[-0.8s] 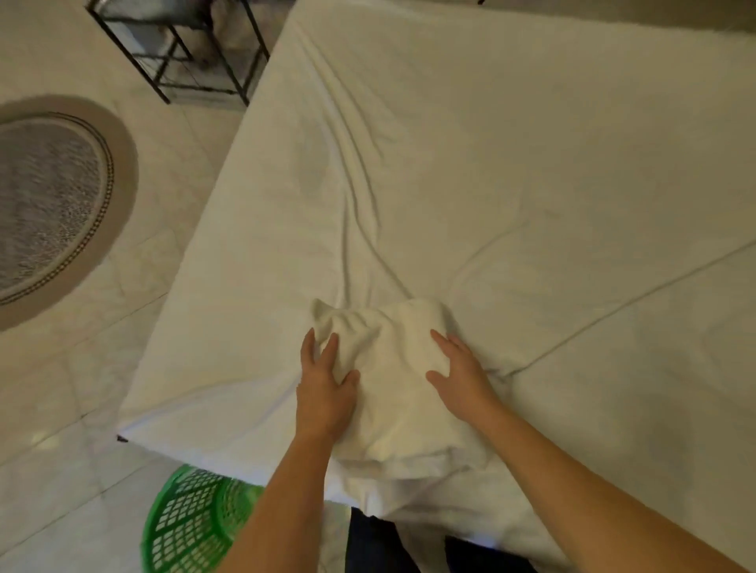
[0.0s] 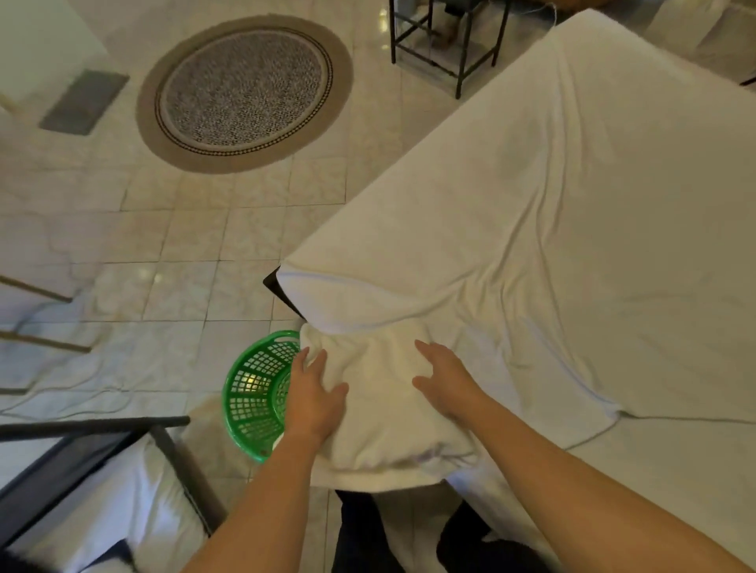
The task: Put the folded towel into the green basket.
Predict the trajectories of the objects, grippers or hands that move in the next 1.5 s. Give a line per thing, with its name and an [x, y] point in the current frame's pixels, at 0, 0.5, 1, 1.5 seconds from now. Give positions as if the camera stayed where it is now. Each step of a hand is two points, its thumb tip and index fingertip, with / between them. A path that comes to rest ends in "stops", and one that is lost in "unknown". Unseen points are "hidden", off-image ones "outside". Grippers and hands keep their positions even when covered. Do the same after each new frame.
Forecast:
folded white towel: [384, 404] [269, 411] [244, 414] [256, 405]
left hand: [345, 387]/[323, 355] [239, 400]/[219, 379] [216, 408]/[200, 395] [232, 404]/[218, 395]
right hand: [415, 377]/[421, 341] [300, 381]/[307, 348] [267, 386]/[272, 359] [274, 380]/[276, 358]

